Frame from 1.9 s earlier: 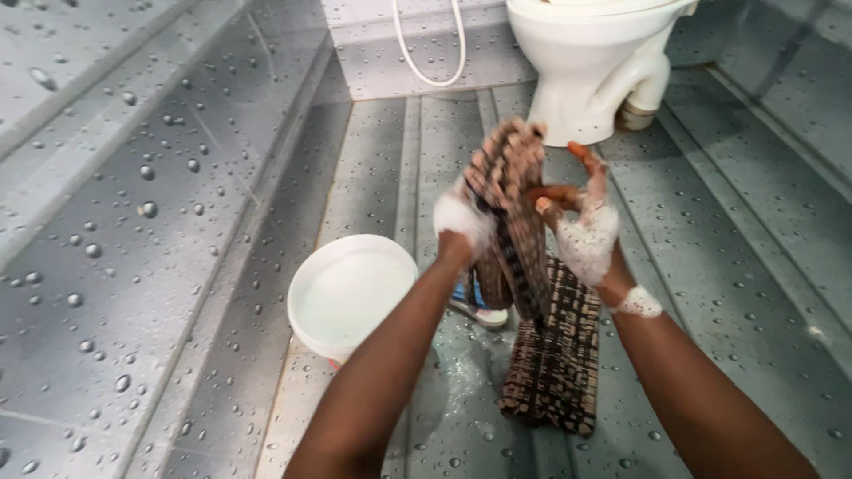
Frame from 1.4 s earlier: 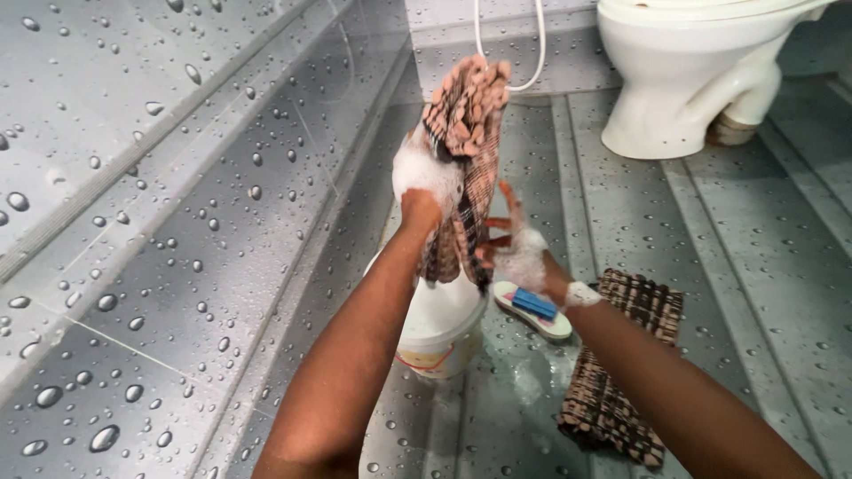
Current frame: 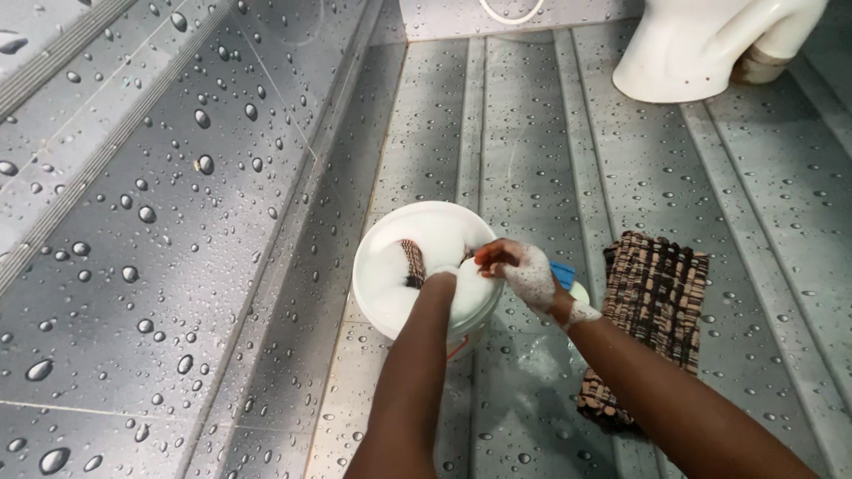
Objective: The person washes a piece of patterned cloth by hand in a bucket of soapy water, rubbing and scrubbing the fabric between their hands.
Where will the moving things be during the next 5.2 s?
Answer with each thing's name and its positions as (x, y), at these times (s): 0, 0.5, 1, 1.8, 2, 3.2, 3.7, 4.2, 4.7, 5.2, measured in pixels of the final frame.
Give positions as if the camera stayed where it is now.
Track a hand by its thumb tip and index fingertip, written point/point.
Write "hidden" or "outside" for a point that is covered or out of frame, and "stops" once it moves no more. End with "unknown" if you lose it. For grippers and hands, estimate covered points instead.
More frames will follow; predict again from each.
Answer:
brown and black patterned cloth: (415, 262) (390, 259) (401, 256) hidden hidden hidden (453, 253) (475, 262) (464, 265) (451, 268)
left hand: (460, 269)/(451, 258) (445, 277)/(440, 267) (443, 294)/(442, 285) (438, 297)/(434, 286) (428, 261)/(423, 251) (429, 293)/(429, 283) (411, 278)/(406, 263) (418, 283)/(417, 271) (425, 288)/(427, 281) (418, 240)/(418, 233)
right hand: (492, 271)/(479, 259) (483, 277)/(472, 242) (492, 278)/(477, 245) (473, 275)/(464, 244) (477, 274)/(467, 238) (462, 278)/(461, 273) (448, 194)/(444, 191) (453, 220)/(448, 217) (460, 283)/(461, 280) (448, 246)/(446, 242)

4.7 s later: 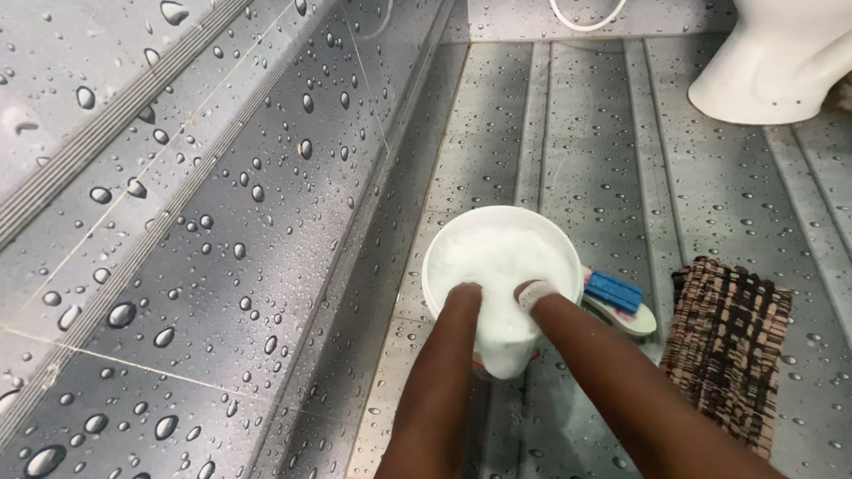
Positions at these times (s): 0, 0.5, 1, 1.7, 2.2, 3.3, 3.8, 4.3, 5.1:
brown and black patterned cloth: (726, 353) (726, 353) (726, 353) (726, 353) (726, 353) (726, 353) (765, 393) (786, 352) outside
left hand: (476, 303)/(478, 296) (480, 254)/(479, 247) (470, 245)/(470, 239) (487, 299)/(488, 298) (485, 280)/(484, 279) (657, 346)/(653, 331) (658, 354)/(657, 337) (708, 341)/(696, 327) (735, 280)/(733, 266)
right hand: (515, 301)/(515, 299) (521, 264)/(516, 259) (519, 244)/(516, 235) (510, 295)/(504, 286) (529, 307)/(510, 283) (734, 382)/(749, 349) (745, 404)/(754, 411) (763, 307)/(780, 283) (769, 276)/(793, 219)

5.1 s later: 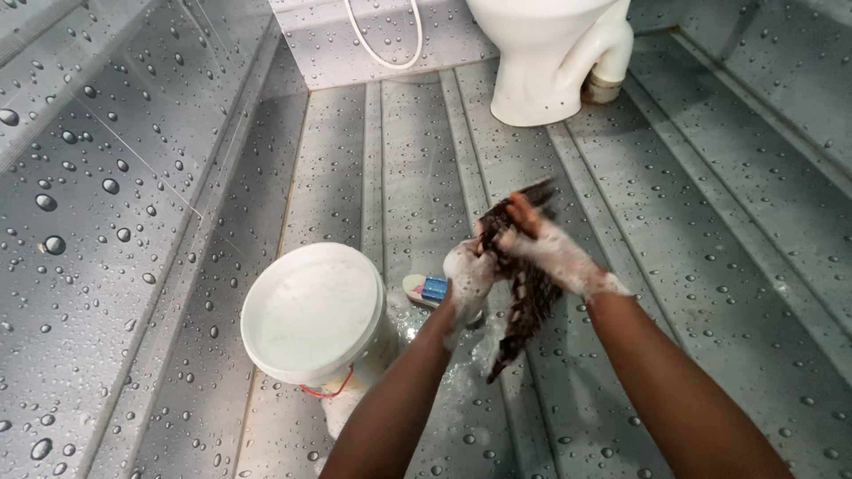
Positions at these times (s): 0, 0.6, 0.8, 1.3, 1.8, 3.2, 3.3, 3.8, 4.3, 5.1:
brown and black patterned cloth: (526, 277) (504, 236) (494, 215) (490, 217) (559, 262) (499, 230) (506, 231) (557, 244) (536, 256) (543, 263)
left hand: (492, 254)/(493, 243) (451, 178)/(464, 168) (428, 159)/(438, 154) (431, 182)/(420, 175) (531, 228)/(525, 232) (423, 175)/(420, 166) (430, 188)/(428, 168) (540, 253)/(555, 238) (491, 218)/(498, 225) (550, 244)/(541, 208)
right hand: (502, 246)/(516, 195) (560, 238)/(541, 201) (575, 220)/(566, 193) (610, 206)/(583, 177) (633, 136)/(621, 142) (595, 241)/(539, 203) (588, 232)/(552, 189) (592, 187)/(590, 176) (587, 214)/(592, 153) (552, 214)/(555, 193)

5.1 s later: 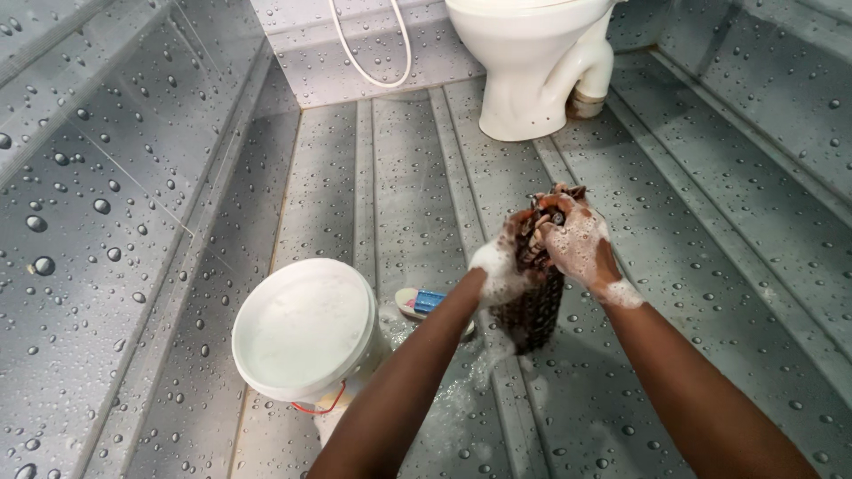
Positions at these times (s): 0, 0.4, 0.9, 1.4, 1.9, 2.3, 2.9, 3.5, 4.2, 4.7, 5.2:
brown and black patterned cloth: (535, 273) (494, 234) (298, 169) (273, 252) (308, 285) (317, 296) (333, 292) (313, 300) (314, 287) (316, 300) (329, 320)
left hand: (542, 253)/(532, 218) (496, 212)/(479, 169) (267, 131)/(217, 61) (238, 233)/(197, 192) (288, 278)/(266, 250) (315, 313)/(303, 290) (350, 317)/(338, 300) (338, 338)/(335, 327) (352, 327)/(347, 321) (311, 302)/(305, 296) (299, 309)/(298, 307)
right hand: (543, 224)/(545, 203) (497, 187)/(497, 146) (329, 173)/(342, 59) (299, 227)/(297, 202) (342, 272)/(350, 269) (353, 312)/(356, 308) (370, 294)/(371, 283) (364, 322)/(356, 311) (378, 312)/(376, 305) (337, 313)/(332, 311) (355, 340)/(352, 341)

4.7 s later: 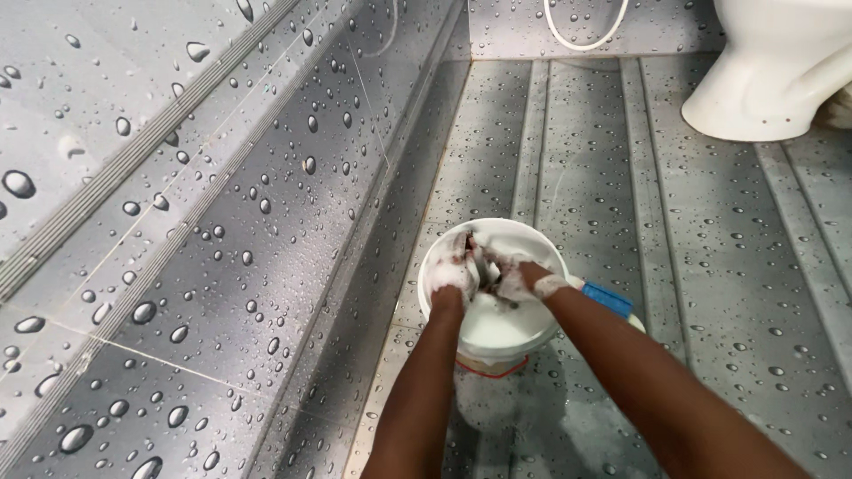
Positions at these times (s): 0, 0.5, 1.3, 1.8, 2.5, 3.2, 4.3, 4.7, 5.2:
brown and black patterned cloth: (479, 266) (485, 289) (484, 284) (483, 280) (505, 287) (460, 269) (463, 271) (467, 278) (489, 271)
left hand: (473, 266)/(466, 259) (461, 270)/(456, 267) (475, 286)/(468, 289) (448, 262)/(448, 268) (451, 263)/(453, 261) (439, 251)/(444, 254) (431, 240)/(428, 240) (452, 250)/(441, 242) (484, 276)/(477, 269)
right hand: (501, 286)/(493, 281) (508, 316)/(502, 316) (510, 313)/(511, 313) (504, 274)/(494, 275) (489, 321)/(490, 315) (446, 286)/(445, 271) (490, 227)/(486, 204) (488, 307)/(486, 248) (510, 309)/(511, 300)

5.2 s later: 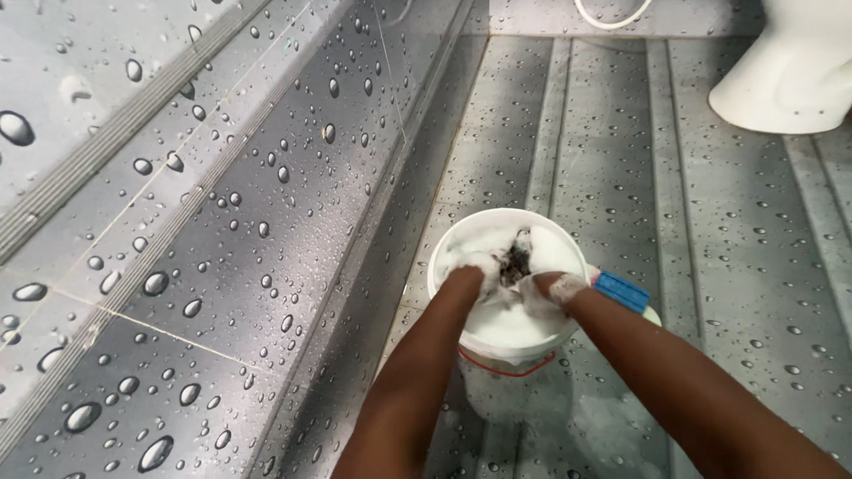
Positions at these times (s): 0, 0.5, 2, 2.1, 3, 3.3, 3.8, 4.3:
brown and black patterned cloth: (514, 263) hidden hidden hidden (506, 279) (507, 272) (507, 259) (507, 242)
left hand: (510, 269)/(502, 261) (513, 296)/(505, 291) (488, 267)/(500, 261) (483, 278)/(495, 273) (464, 258)/(474, 244) (461, 249)/(471, 232) (440, 282)/(453, 260) (435, 254)/(449, 221)
right hand: (533, 304)/(534, 295) (539, 307)/(539, 296) (492, 301)/(485, 294) (497, 305)/(496, 302) (507, 285)/(501, 281) (497, 296)/(494, 289) (485, 294)/(482, 282) (535, 224)/(540, 210)

